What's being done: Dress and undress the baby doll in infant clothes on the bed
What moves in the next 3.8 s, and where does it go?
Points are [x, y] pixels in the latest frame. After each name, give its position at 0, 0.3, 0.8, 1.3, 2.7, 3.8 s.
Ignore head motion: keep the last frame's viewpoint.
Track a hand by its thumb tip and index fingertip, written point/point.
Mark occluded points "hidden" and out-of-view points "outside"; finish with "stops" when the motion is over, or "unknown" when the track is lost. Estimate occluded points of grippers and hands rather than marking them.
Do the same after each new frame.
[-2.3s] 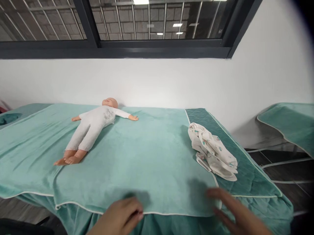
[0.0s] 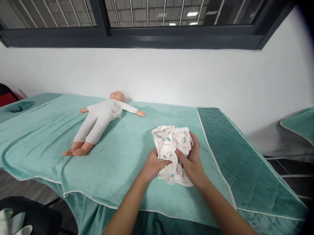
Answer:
white printed baby shirt: [171, 170] [180, 139] [173, 154] [172, 153] [168, 155] [164, 151]
white printed baby pants: [176, 143] [171, 150] [238, 136] [227, 148] [236, 154] [236, 154]
left hand: [174, 161]/[170, 147] [175, 161]/[170, 148] [161, 147]/[157, 137] [157, 137]/[158, 134] [139, 126]/[135, 128] [156, 128]/[152, 119]
right hand: [178, 150]/[186, 134] [172, 166]/[178, 143] [237, 142]/[242, 134] [231, 152]/[244, 144] [213, 121]/[208, 122] [168, 131]/[173, 124]

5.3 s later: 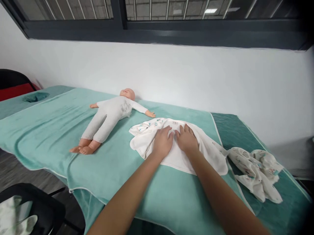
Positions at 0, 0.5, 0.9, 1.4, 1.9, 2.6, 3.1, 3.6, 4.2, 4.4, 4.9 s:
white printed baby shirt: [176, 148] [172, 146] [172, 146] [176, 145] [180, 147] [179, 148] [179, 148] [179, 148] [181, 140] stops
left hand: [169, 132]/[170, 128] [135, 131]/[134, 128] [127, 126]/[134, 122] [149, 147]/[149, 139] [157, 153]/[161, 148] [155, 160]/[162, 146] [146, 157]/[156, 149] [155, 154]/[157, 150] [141, 150]/[138, 143] [147, 150]/[149, 147] [148, 154]/[149, 150]
right hand: [177, 130]/[181, 125] [161, 123]/[164, 121] [162, 126]/[165, 121] [166, 127]/[167, 122] [169, 127]/[168, 121] [171, 126]/[168, 121] [172, 126]/[166, 124] [170, 124]/[169, 122] [155, 130]/[155, 121] [157, 128]/[156, 124] [151, 131]/[152, 122]

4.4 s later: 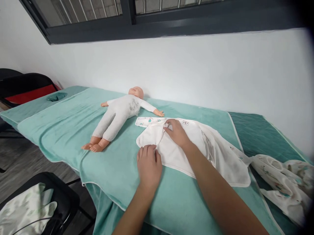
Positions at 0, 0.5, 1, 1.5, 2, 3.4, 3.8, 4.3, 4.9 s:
white printed baby shirt: [194, 142] [194, 142] [184, 151] [191, 148] [195, 149] [189, 147] stops
left hand: [155, 152]/[157, 148] [156, 155]/[156, 151] [156, 155]/[156, 153] [181, 152]/[186, 149] [206, 142]/[203, 135] [199, 140]/[193, 133] [200, 142]/[195, 134] [203, 144]/[197, 134] [203, 145]/[196, 132]
right hand: [166, 128]/[164, 123] [160, 131]/[160, 122] [176, 139]/[171, 131] [218, 139]/[224, 145] [225, 140]/[218, 138] [238, 143]/[247, 144] [256, 143]/[251, 134] [229, 140]/[223, 137] [242, 142]/[252, 140]

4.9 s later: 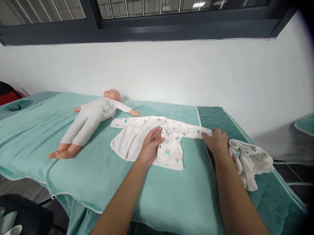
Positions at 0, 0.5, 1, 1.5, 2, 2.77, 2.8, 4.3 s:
white printed baby shirt: [162, 144] [162, 144] [162, 144] [154, 138] [153, 136] [157, 141] stops
left hand: [165, 138]/[161, 128] [165, 138]/[161, 129] [165, 139]/[161, 129] [174, 146]/[173, 132] [171, 142]/[172, 140] [188, 165]/[192, 160] [190, 166]/[194, 160] [194, 170]/[197, 170]
right hand: [204, 132]/[212, 130] [208, 135]/[208, 128] [209, 138]/[207, 126] [179, 127]/[177, 128] [173, 127]/[174, 131] [182, 122]/[180, 125] [182, 122]/[180, 125] [168, 133]/[170, 124]

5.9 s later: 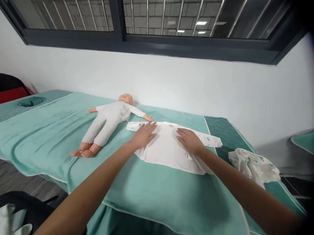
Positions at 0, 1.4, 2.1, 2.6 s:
white printed baby shirt: [168, 146] [194, 153] [196, 151] [153, 149]
baby doll with white cloth body: [112, 115] [173, 134] [175, 137] [177, 141]
left hand: [157, 134]/[158, 125] [167, 133]/[168, 129] [156, 131]/[158, 130] [153, 128]/[151, 128]
right hand: [178, 137]/[176, 131] [177, 107]/[180, 109] [168, 111]/[169, 110] [152, 122]/[154, 120]

